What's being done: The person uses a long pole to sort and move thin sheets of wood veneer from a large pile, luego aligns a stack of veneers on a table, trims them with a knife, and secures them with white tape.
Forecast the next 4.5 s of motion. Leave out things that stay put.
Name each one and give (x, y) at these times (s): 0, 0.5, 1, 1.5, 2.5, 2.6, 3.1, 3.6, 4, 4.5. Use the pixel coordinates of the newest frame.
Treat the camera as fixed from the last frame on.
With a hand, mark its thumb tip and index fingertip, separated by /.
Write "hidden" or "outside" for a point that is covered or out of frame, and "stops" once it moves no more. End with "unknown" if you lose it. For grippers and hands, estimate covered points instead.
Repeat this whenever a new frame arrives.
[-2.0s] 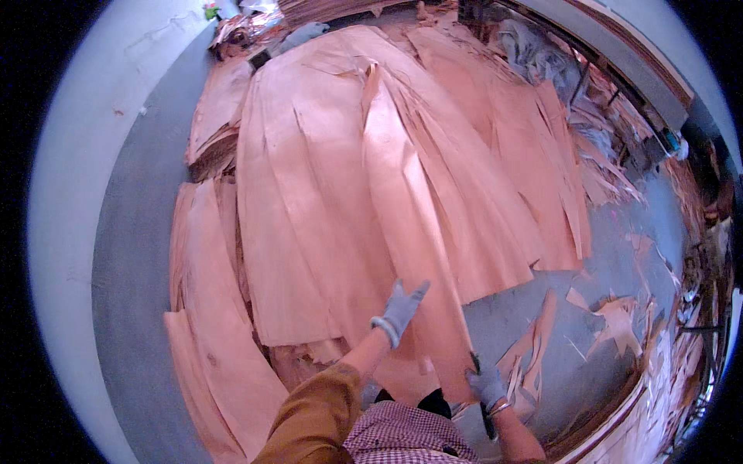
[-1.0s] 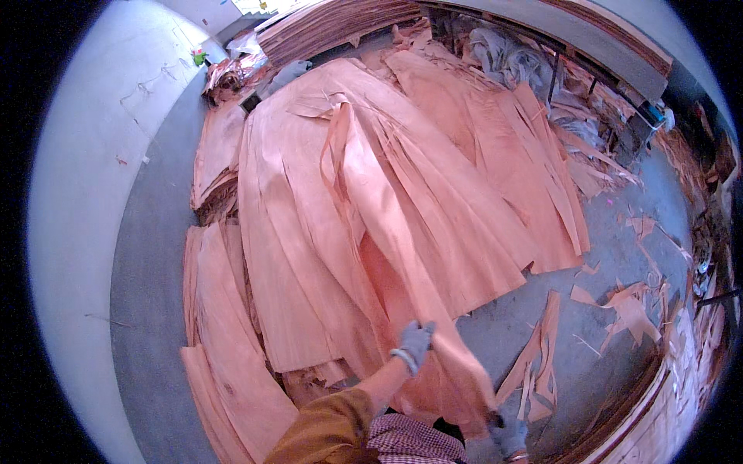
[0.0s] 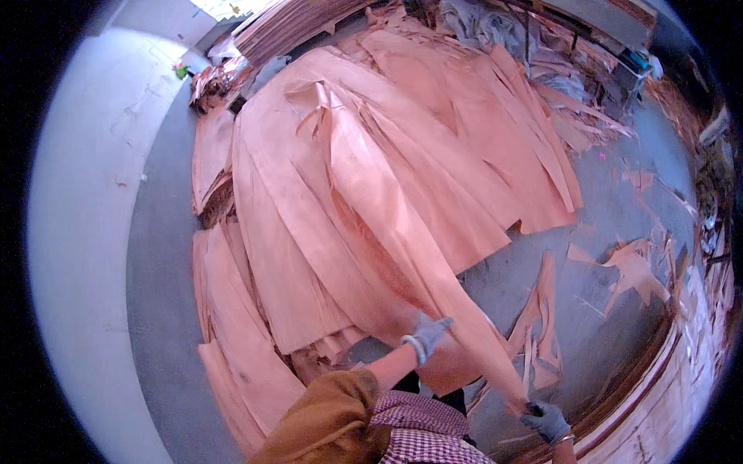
long blue pole: (532, 409) (494, 431) (546, 410) (543, 406) (537, 398) (537, 409) (494, 306) (490, 329) (478, 314) (479, 308)
wide cracked veneer sheet: (389, 226) (392, 234) (410, 220) (401, 246) (407, 242) (407, 236) (429, 239) (418, 229) (417, 216) (399, 205)
left hand: (449, 318)/(433, 313) (423, 283)/(395, 276) (444, 232)/(438, 231) (461, 310)/(458, 307) (444, 291)/(449, 294) (456, 310)/(461, 312) (460, 290)/(464, 285) (456, 257)/(442, 253) (448, 245)/(446, 240) (440, 225)/(444, 221)
right hand: (524, 420)/(529, 408) (491, 439)/(493, 427) (546, 409)/(548, 393) (550, 446)/(553, 432) (564, 433)/(565, 426) (560, 442)/(560, 435) (575, 439)/(581, 428) (557, 455)/(561, 447) (560, 456)/(563, 445) (562, 453)/(569, 441)

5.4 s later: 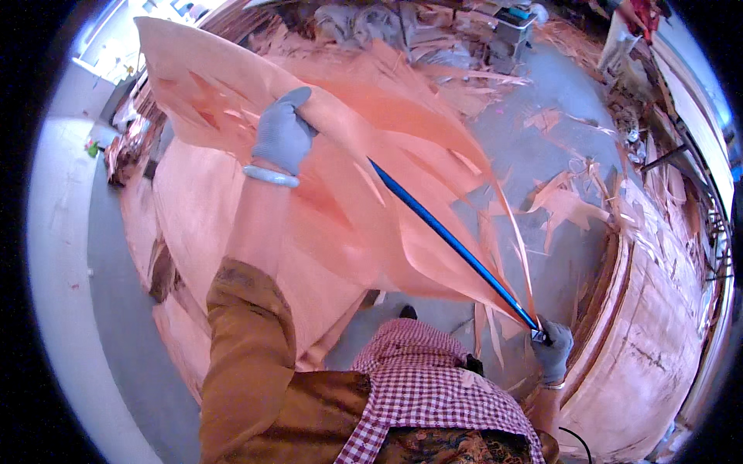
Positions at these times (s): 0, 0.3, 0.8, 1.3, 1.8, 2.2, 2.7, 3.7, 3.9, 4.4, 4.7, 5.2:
long blue pole: (389, 182) (405, 126) (472, 52) outside outside outside hidden hidden hidden outside outside outside
wide cracked veneer sheet: (331, 174) (378, 95) outside outside outside outside (468, 35) (480, 15) (474, 18) (445, 5) outside outside
narrow veneer sheet: hidden hidden hidden hidden (374, 55) (385, 101) (385, 101) (392, 92) (394, 84) (383, 33) (379, 5) outside
small black knife: hidden hidden hidden hidden (588, 17) outside hidden hidden hidden hidden hidden outside
left hand: (304, 88)/(309, 86) (346, 13)/(348, 15) outside outside (436, 1)/(427, 3) (452, 80)/(448, 92) (447, 78)/(440, 88) (436, 100)/(431, 99) (430, 96)/(429, 97) (415, 42)/(415, 44) outside unknown
right hand: (539, 331)/(540, 317) (537, 282)/(538, 267) (564, 184)/(564, 176) (587, 77)/(584, 74) (584, 22)/(584, 21) (559, 2)/(557, 1) (556, 13)/(557, 13) (432, 0)/(431, 0) outside/(468, 0) (533, 14)/(534, 16) (528, 13)/(529, 15) outside

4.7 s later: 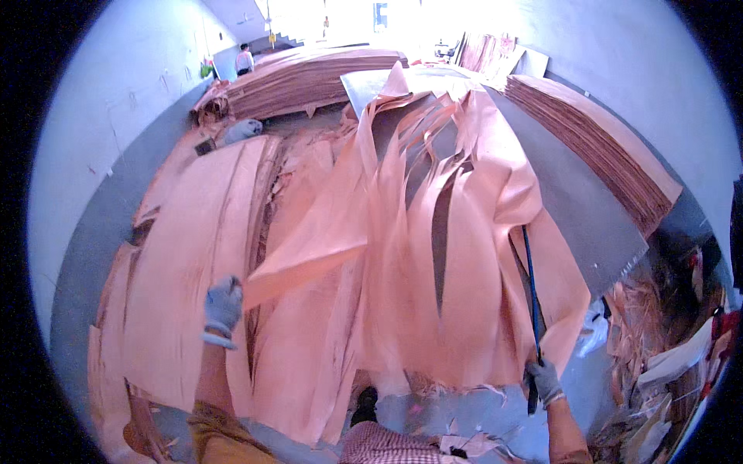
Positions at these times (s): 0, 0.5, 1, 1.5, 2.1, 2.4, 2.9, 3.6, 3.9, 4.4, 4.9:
long blue pole: (529, 261) (582, 311) (625, 359) (695, 284) (601, 202) (597, 191) (642, 339) (622, 241) (617, 279) (610, 284) (609, 281)
wide cracked veneer sheet: (470, 238) (514, 268) (555, 261) (606, 200) (567, 253) (570, 261) (588, 247) (563, 191) (568, 197) (556, 186) (587, 170)
narrow veneer sheet: (331, 220) (289, 127) (321, 111) (377, 182) (517, 291) (535, 289) (550, 263) (517, 194) (512, 195) (549, 167) (549, 167)
small black knife: hidden (618, 315) (628, 317) (691, 245) hidden hidden hidden hidden hidden hidden hidden
left hand: (236, 286)/(236, 287) (124, 17)/(131, 29) unknown
right hand: (529, 366)/(528, 368) (609, 326)/(605, 328) (619, 336)/(617, 335) (690, 252)/(687, 256) (632, 320)/(631, 323) (633, 326)/(630, 326) (636, 316)/(630, 316) (621, 234)/(616, 238) (623, 296)/(621, 300) (618, 304)/(614, 310) (617, 303)/(612, 308)

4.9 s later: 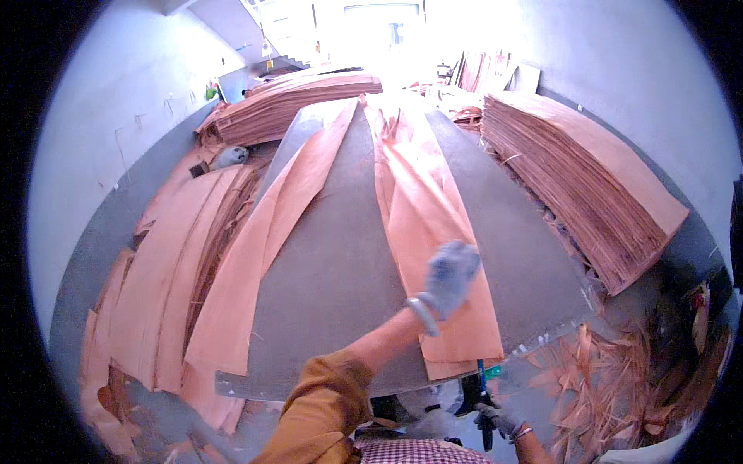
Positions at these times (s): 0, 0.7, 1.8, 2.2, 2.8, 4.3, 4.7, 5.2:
long blue pole: (481, 371) (487, 374) (492, 366) (529, 374) (492, 397) (448, 355) (454, 248) (492, 224)
wide cracked veneer sheet: (430, 215) (436, 228) (445, 231) (460, 237) (435, 226) (373, 244) (415, 243) (423, 228)
narrow veneer sheet: (265, 226) (265, 226) (331, 252) (354, 249) (347, 245) (276, 247) (291, 236) (291, 236)
small black knife: hidden hidden hidden hidden hidden (488, 372) (486, 389) (521, 346)
left hand: (471, 264)/(467, 265) (295, 339)/(281, 329) (421, 393)/(417, 376) (314, 386)/(295, 375) (312, 393)/(300, 382) (303, 375)/(295, 359) (359, 381)/(354, 362) (359, 381)/(353, 361)
right hand: (479, 405)/(477, 407) (498, 401)/(496, 399) (506, 385)/(504, 384) (532, 346)/(544, 332) (494, 376)/(499, 369) (470, 383)/(469, 381) (479, 397)/(481, 394) (508, 357)/(505, 357)

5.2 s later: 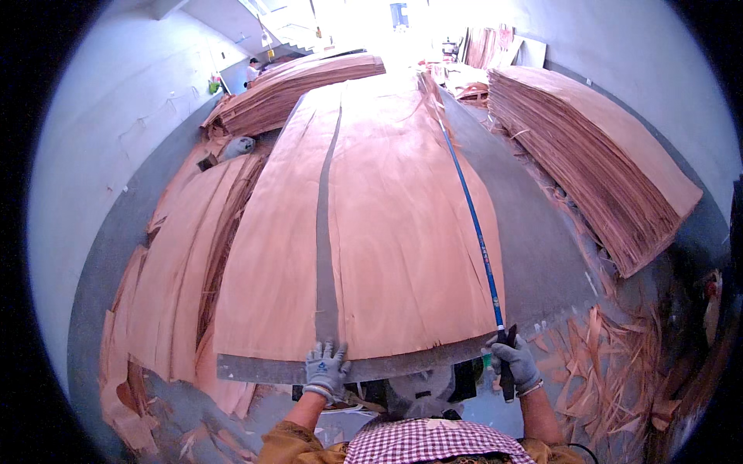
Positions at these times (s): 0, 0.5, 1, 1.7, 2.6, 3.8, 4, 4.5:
long blue pole: (470, 203) (455, 204) (398, 217) (377, 227) stops
wide cracked veneer sheet: (406, 209) (397, 213) (407, 228) (363, 224) (405, 231) (452, 218) (450, 226) (401, 224)
small black knife: (511, 335) (500, 350) (424, 339) (476, 300) (452, 322) (600, 283) (594, 294) (507, 337)
left hand: (349, 364)/(343, 345) (361, 352)/(335, 341) (332, 346)/(326, 337) (452, 331)/(437, 306) (350, 313)/(354, 306) (437, 369)/(442, 353) (416, 367)/(417, 352) (378, 369)/(375, 349)
right hand: (496, 346)/(494, 345) (485, 359)/(481, 355) (419, 345)/(416, 338) (464, 311)/(461, 299) (458, 324)/(467, 310) (607, 285)/(607, 278) (601, 300)/(603, 290) (514, 342)/(508, 327)

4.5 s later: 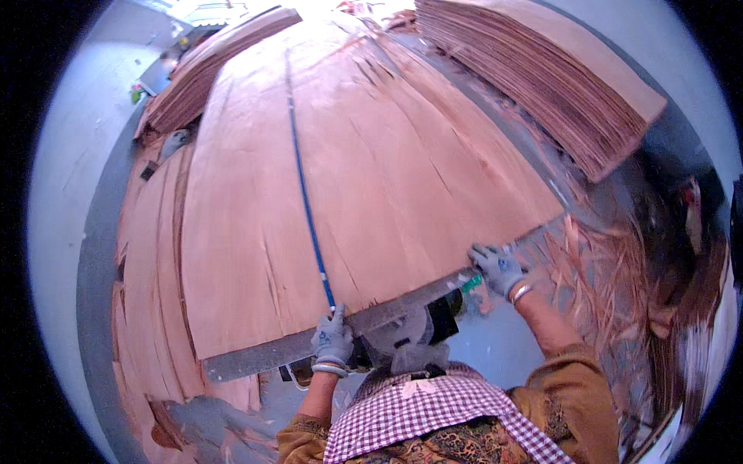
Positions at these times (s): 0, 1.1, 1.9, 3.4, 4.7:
long blue pole: (303, 186) (303, 186) (303, 186) (317, 153) (313, 149)
wide cracked veneer sheet: (389, 168) (389, 168) (389, 168) (389, 168) (339, 145)
narrow veneer sheet: (221, 203) (221, 203) (221, 203) (219, 223) (211, 210)
small black knife: (475, 264) (472, 316) (402, 325) (426, 284) (428, 292)
left hand: (347, 330)/(338, 309) (380, 345)/(382, 329) (238, 362)/(241, 357) (257, 349)/(253, 349) (310, 342)/(308, 343)
right hand: (484, 269)/(474, 254) (464, 327)/(456, 329) (396, 335)/(384, 320) (424, 290)/(426, 281) (442, 289)/(441, 286)

